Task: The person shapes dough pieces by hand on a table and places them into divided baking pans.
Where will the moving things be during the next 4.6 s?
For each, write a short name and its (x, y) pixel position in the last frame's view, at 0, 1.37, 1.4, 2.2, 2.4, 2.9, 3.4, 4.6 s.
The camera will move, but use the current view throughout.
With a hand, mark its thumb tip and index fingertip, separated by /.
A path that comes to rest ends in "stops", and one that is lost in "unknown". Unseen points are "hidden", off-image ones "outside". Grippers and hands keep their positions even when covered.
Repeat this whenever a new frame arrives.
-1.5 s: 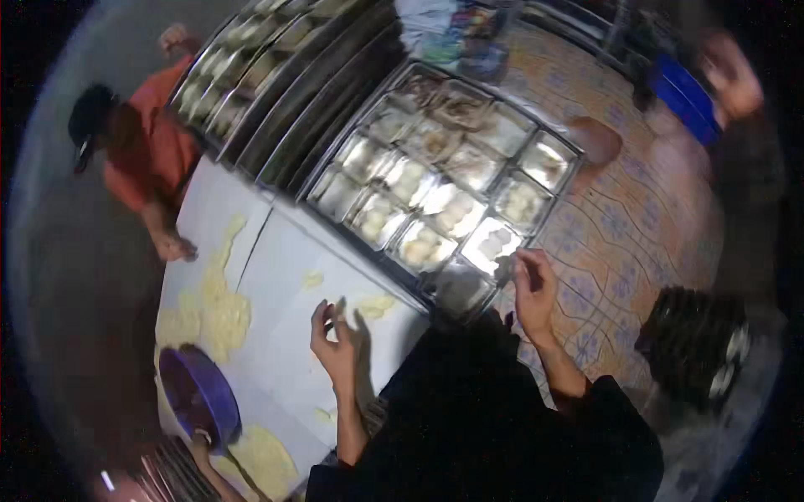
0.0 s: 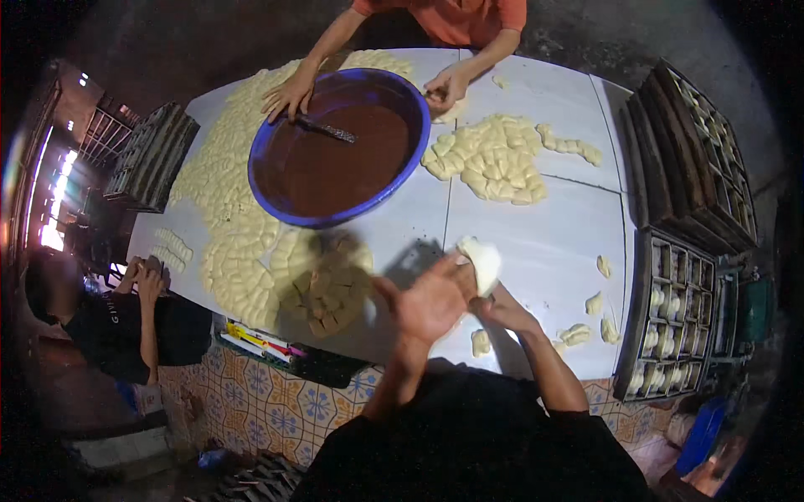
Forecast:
dough piece: (480, 264) (520, 343) (526, 341) (526, 318) stops
dough piece: hidden hidden hidden hidden (570, 332) (565, 299) stops
left hand: (383, 263)/(454, 239) (520, 326)/(514, 330) (524, 326)/(518, 330) (466, 326)/(461, 310) (468, 338)/(466, 318) (512, 319)/(513, 318) (502, 329)/(500, 311) (497, 299)/(495, 295)
right hand: (481, 301)/(470, 243) (541, 340)/(537, 332) (542, 337)/(538, 330) (562, 339)/(575, 323) (563, 343)/(571, 338) (566, 322)/(566, 310) (586, 339)/(586, 333) (600, 301)/(601, 295)

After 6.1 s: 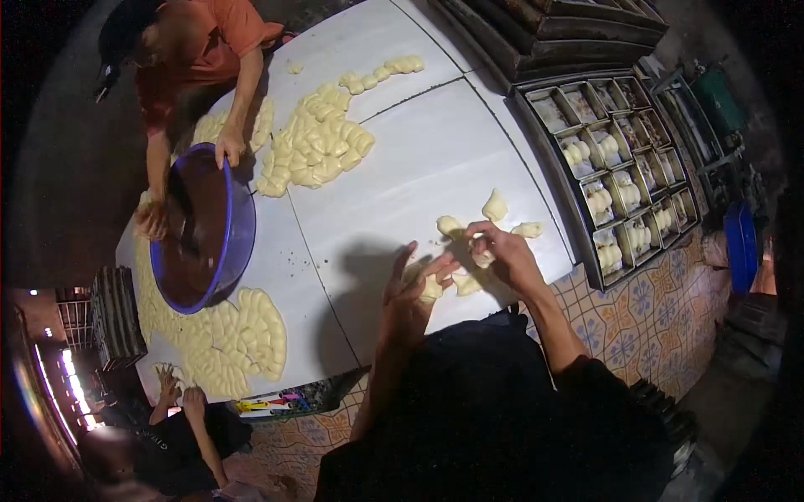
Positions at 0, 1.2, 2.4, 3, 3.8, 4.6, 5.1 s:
dough piece: hidden (463, 305) (369, 314) (394, 274) (234, 241) (380, 281) (402, 303)
dough piece: (431, 289) (392, 295) (392, 295) hidden hidden hidden hidden
left hand: (436, 280)/(417, 241) (449, 290)/(461, 304) (342, 303)/(350, 274) (393, 281)/(384, 266) (199, 219)/(223, 234) (379, 290)/(379, 278) (407, 305)/(381, 282)
right hand: (482, 239)/(471, 245) (458, 303)/(460, 294) (478, 185)/(478, 163) (391, 274)/(380, 261) (356, 274)/(344, 237) (387, 283)/(373, 267) (409, 300)/(395, 285)

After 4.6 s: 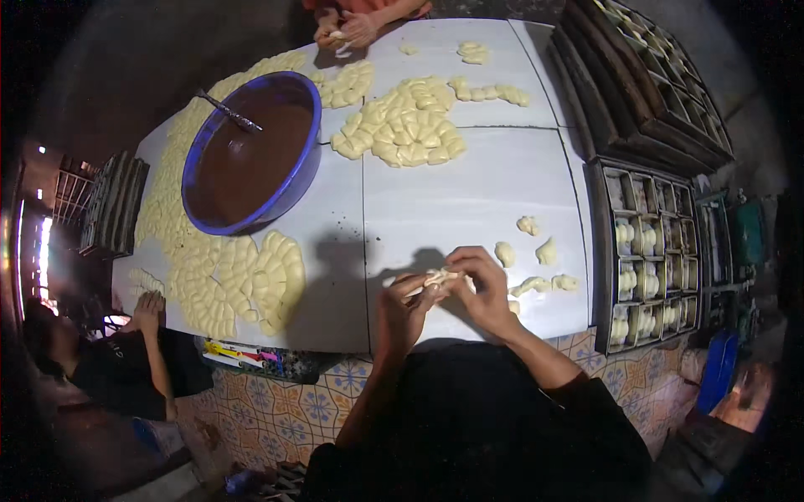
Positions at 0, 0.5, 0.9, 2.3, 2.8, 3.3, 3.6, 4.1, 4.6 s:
dough piece: (438, 277) (446, 305) (457, 268) hidden hidden hidden hidden (457, 270) (450, 274)
dough piece: hidden hidden (435, 294) (283, 183) (412, 250) (447, 282) (451, 302) (460, 255) (459, 271)
left hand: (434, 286)/(434, 275) (450, 309)/(436, 279) (436, 303)/(437, 280) (276, 138)/(286, 163) (383, 238)/(401, 236) (444, 284)/(447, 281) (444, 306)/(427, 275) (409, 285)/(399, 269) (420, 287)/(423, 280)
right hand: (446, 282)/(441, 263) (452, 305)/(442, 286) (472, 265)/(458, 251) (422, 275)/(421, 224) (428, 258)/(423, 252) (456, 283)/(451, 271) (456, 286)/(452, 268) (469, 261)/(458, 244) (449, 287)/(442, 264)

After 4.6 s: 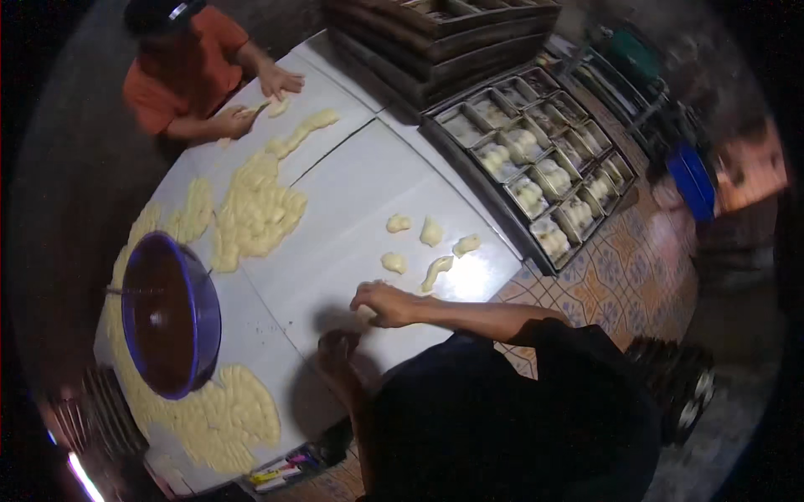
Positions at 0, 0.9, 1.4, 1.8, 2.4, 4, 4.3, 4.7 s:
dough piece: (364, 314) (464, 130) (456, 132) stops
dough piece: (366, 310) (468, 126) stops
dough piece: (368, 305) (474, 123) stops
dough piece: (393, 262) (393, 262) (387, 269) (351, 318) (180, 311) (374, 327) (370, 302) (370, 302)
dough piece: (398, 223) (398, 223) (398, 223) (398, 223) (398, 223) (398, 223) (398, 223) (352, 302)
left hand: (345, 339)/(346, 332) (308, 354)/(307, 345) (359, 316)/(356, 303) (345, 325)/(343, 314) (155, 301)/(180, 293) (371, 328)/(347, 309) (379, 325)/(360, 298) (362, 311)/(340, 294)
right hand: (374, 320)/(355, 306) (469, 130)/(474, 115) (391, 276)/(378, 261) (340, 313)/(325, 305) (333, 331)/(309, 278) (383, 322)/(362, 310) (398, 260)/(383, 246) (361, 302)/(348, 281)

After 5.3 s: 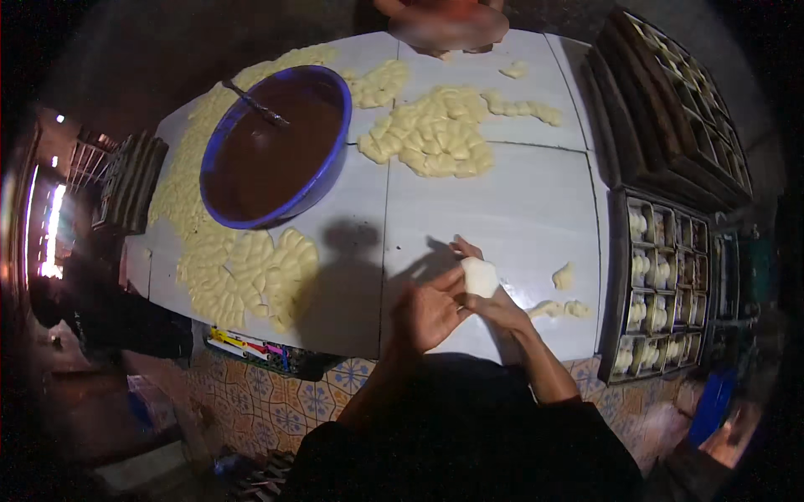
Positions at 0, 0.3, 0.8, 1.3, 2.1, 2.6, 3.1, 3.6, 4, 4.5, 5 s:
dough piece: (479, 276) (298, 159) (372, 224) (459, 299) (495, 277) stops
dough piece: (563, 276) (563, 276) (563, 276) (563, 276) (563, 276) (532, 288) (476, 301) (311, 176) (433, 244) (478, 298) (482, 321)
left hand: (410, 273)/(467, 268) (288, 133)/(312, 149) (343, 194)/(355, 195) (457, 303)/(458, 284) (466, 300)/(459, 278) (473, 302)/(475, 286) (446, 283)/(467, 278) (293, 129)/(306, 156) (358, 208)/(410, 216) (463, 301)/(469, 293) (474, 318)/(472, 297)
right hand: (458, 305)/(452, 248) (463, 283)/(459, 225) (445, 262)/(439, 239) (471, 302)/(465, 290) (497, 284)/(487, 267) (527, 287)/(526, 278) (457, 307)/(452, 277) (449, 277)/(470, 230) (454, 256)/(437, 247) (486, 293)/(487, 281) (485, 308)/(475, 290)

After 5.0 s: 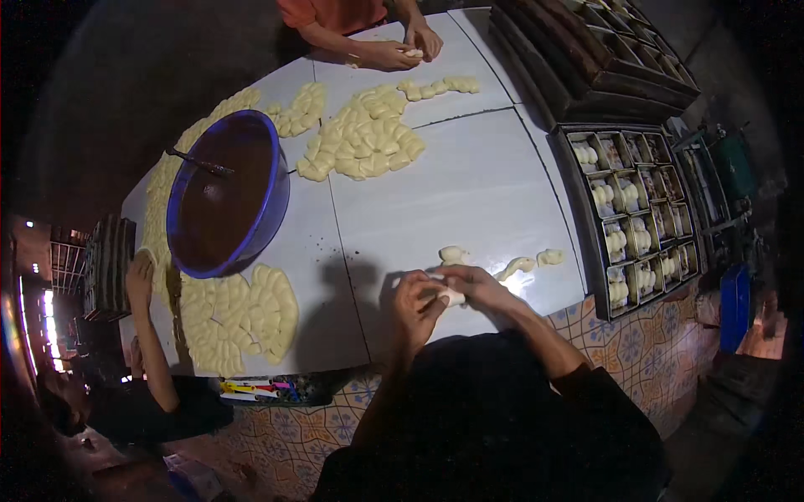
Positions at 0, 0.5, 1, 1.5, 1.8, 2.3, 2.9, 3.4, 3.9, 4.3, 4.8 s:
dough piece: (452, 260) (452, 260) (458, 261) (565, 185) (606, 152) stops
dough piece: (452, 252) (452, 252) (462, 258) (569, 185) (612, 152) stops
dough piece: (452, 296) (443, 249) (463, 255) (573, 184) (617, 152) stops
dough piece: (549, 257) (549, 257) (549, 257) (549, 257) (549, 257) (508, 256) (405, 252) (260, 206) (390, 251) (435, 278) (437, 287)
left hand: (444, 295)/(435, 276) (400, 274)/(400, 267) (412, 281)/(416, 273) (420, 263)/(425, 261) (391, 267)/(399, 266) (453, 272)/(462, 265) (319, 276)/(389, 239) (230, 175)/(258, 201) (351, 251)/(384, 243) (424, 272)/(431, 268) (429, 287)/(413, 256)
right hand: (450, 283)/(437, 269) (457, 253)/(441, 238) (457, 264)/(456, 238) (600, 145)/(615, 146) (614, 178)/(623, 167) (506, 261)/(506, 247) (407, 283)/(389, 231) (404, 266)/(391, 226) (408, 263)/(398, 253) (438, 265)/(431, 257) (441, 285)/(430, 258)

